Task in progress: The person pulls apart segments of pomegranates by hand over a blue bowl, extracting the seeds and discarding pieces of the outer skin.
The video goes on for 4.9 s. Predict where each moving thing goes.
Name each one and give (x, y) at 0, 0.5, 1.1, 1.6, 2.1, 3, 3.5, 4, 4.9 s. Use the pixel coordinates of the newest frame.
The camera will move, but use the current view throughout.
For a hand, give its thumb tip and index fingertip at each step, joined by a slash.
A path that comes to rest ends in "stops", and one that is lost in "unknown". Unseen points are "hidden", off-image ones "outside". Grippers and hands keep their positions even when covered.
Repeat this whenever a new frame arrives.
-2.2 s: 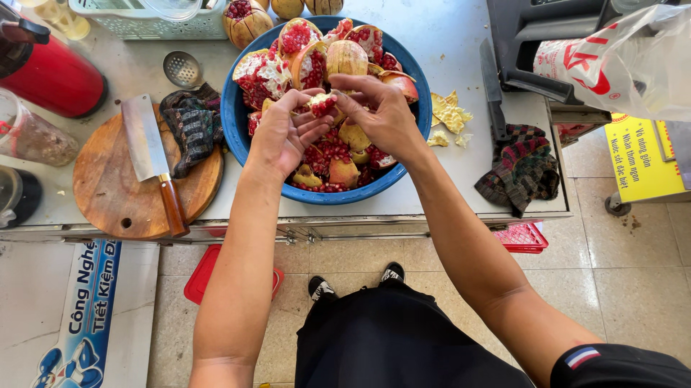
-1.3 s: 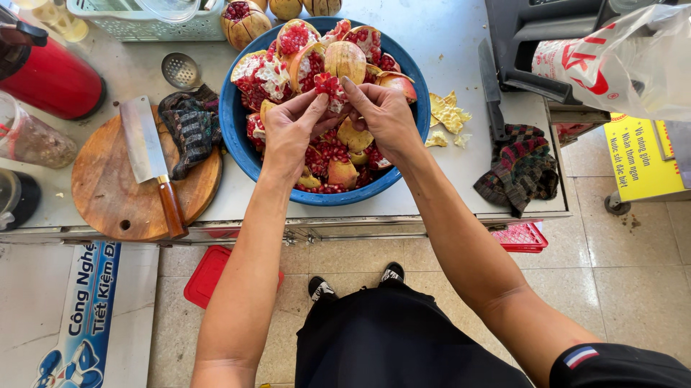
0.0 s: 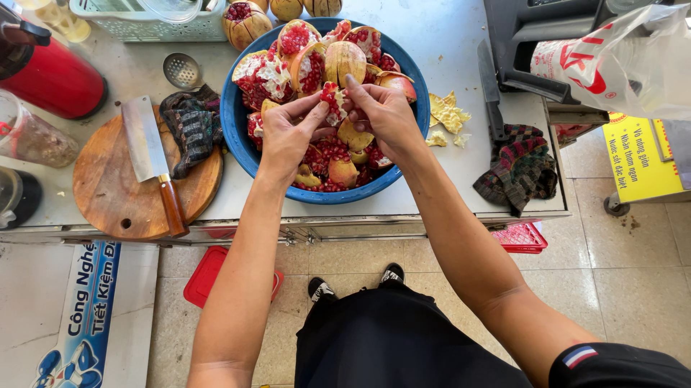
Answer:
left hand: (325, 104)/(328, 91) (316, 99)/(321, 89) (323, 102)/(322, 88) (325, 105)/(327, 92) (329, 103)/(326, 89) (327, 106)/(320, 80) (330, 105)/(330, 97) (328, 106)/(326, 100) (332, 100)/(336, 97)
right hand: (352, 83)/(345, 98) (342, 90)/(337, 105) (342, 97)/(341, 95) (349, 83)/(337, 90) (340, 92)/(339, 95) (351, 90)/(340, 102) (336, 98)/(339, 82) (346, 87)/(336, 93) (343, 86)/(335, 85)

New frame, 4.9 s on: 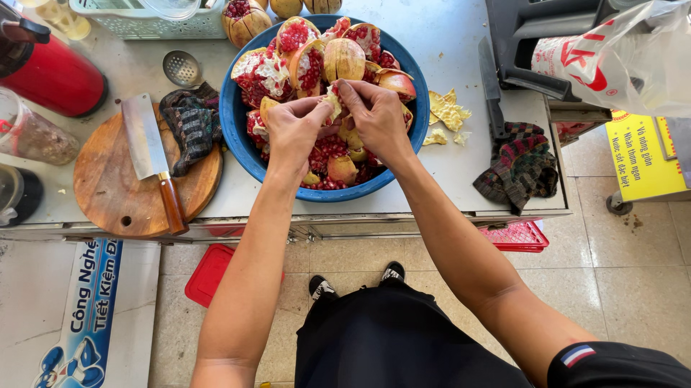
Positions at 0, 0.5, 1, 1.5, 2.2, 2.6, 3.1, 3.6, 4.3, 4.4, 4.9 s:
small pomegranate segment with pale pith: (333, 102) (326, 102) (319, 102) (310, 92) (307, 87) (299, 89) (299, 89) (311, 90) (298, 78) (308, 77) (449, 73)
left hand: (329, 99)/(334, 97) (330, 98)/(332, 97) (321, 96)/(324, 98) (307, 91)/(308, 83) (316, 96)/(309, 82) (314, 96)/(303, 82) (299, 90)/(301, 81) (319, 95)/(308, 71) (303, 81)/(292, 49) (312, 78)/(304, 43) (394, 92)/(399, 78)
right hand: (340, 85)/(332, 85) (337, 86)/(332, 99) (335, 93)/(328, 96) (334, 102)/(329, 75) (329, 96)/(326, 60) (324, 89)/(320, 74) (335, 87)/(327, 77) (331, 87)/(327, 97) (336, 97)/(333, 85) (341, 87)/(337, 78) (454, 85)/(458, 77)

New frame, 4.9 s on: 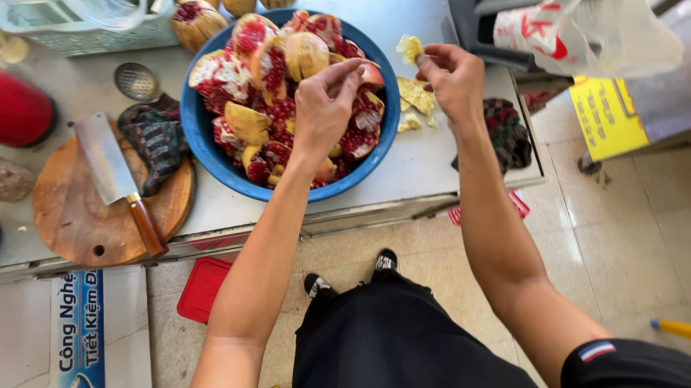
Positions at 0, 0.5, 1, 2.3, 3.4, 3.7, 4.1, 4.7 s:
small pomegranate segment with pale pith: (409, 48) (413, 82) hidden hidden hidden hidden hidden hidden
left hand: (355, 74)/(358, 60) (415, 101)/(411, 73) (434, 157)/(433, 118) (401, 347)/(393, 302) (432, 231)/(431, 222) (417, 223)/(415, 214) (416, 230)/(414, 222) (401, 235)/(400, 227)
right hand: (416, 60)/(419, 52) (434, 82)/(433, 69) (460, 163)/(466, 148) (507, 255)/(494, 249) (416, 209)/(413, 206) (398, 195)/(396, 185) (398, 194)/(397, 186) (406, 218)/(402, 215)

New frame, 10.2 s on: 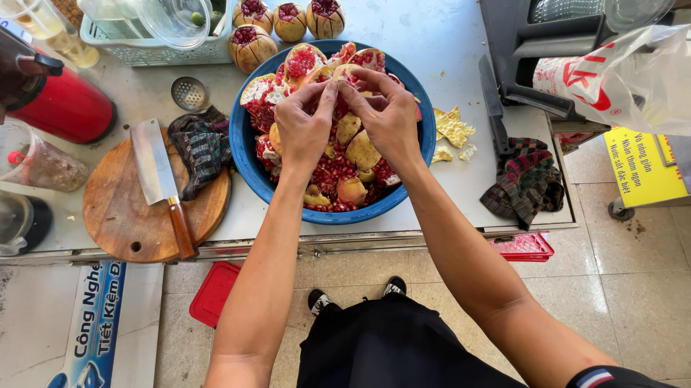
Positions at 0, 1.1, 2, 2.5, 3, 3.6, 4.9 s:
pomegranate segment with yellow rind and red seeds: (340, 92) (333, 108) (330, 106) (347, 116) (348, 128) hidden (330, 126)
left hand: (332, 85)/(333, 80) (325, 104)/(325, 97) (313, 97)/(314, 85) (350, 92)/(344, 85) (351, 99)/(355, 100) (381, 114)/(382, 110) (319, 106)/(319, 95)
right hand: (347, 92)/(352, 74) (338, 102)/(338, 85) (347, 106)/(341, 87) (356, 98)/(352, 96) (363, 102)/(358, 99) (456, 96)/(459, 79) (334, 104)/(332, 94)

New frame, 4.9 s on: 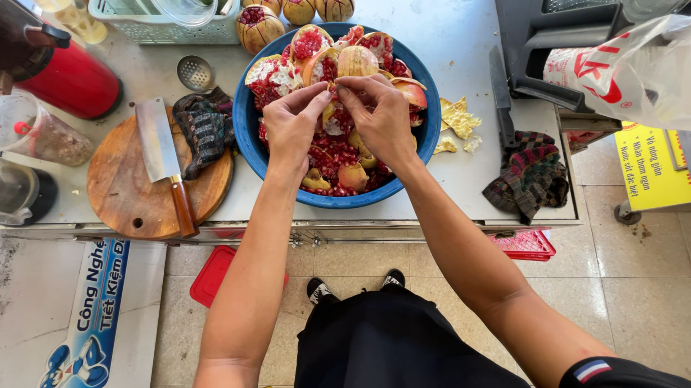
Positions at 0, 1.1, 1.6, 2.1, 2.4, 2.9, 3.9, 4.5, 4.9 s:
pomegranate segment with yellow rind and red seeds: (336, 112) (337, 113) (336, 113) (342, 116) (364, 102) (353, 106) (330, 103) (341, 100) (344, 104)
left hand: (326, 92)/(326, 82) (329, 94)/(328, 86) (322, 96)/(320, 86) (336, 95)/(330, 76) (364, 94)/(364, 75) (343, 96)/(338, 75) (320, 95)/(318, 76) (323, 93)/(318, 73) (328, 98)/(328, 77)
right hand: (341, 90)/(339, 80) (341, 88)/(338, 85) (344, 101)/(341, 86) (348, 100)/(347, 85) (378, 101)/(372, 88) (376, 103)/(373, 93) (366, 104)/(359, 94) (391, 104)/(392, 101) (442, 91)/(454, 78)

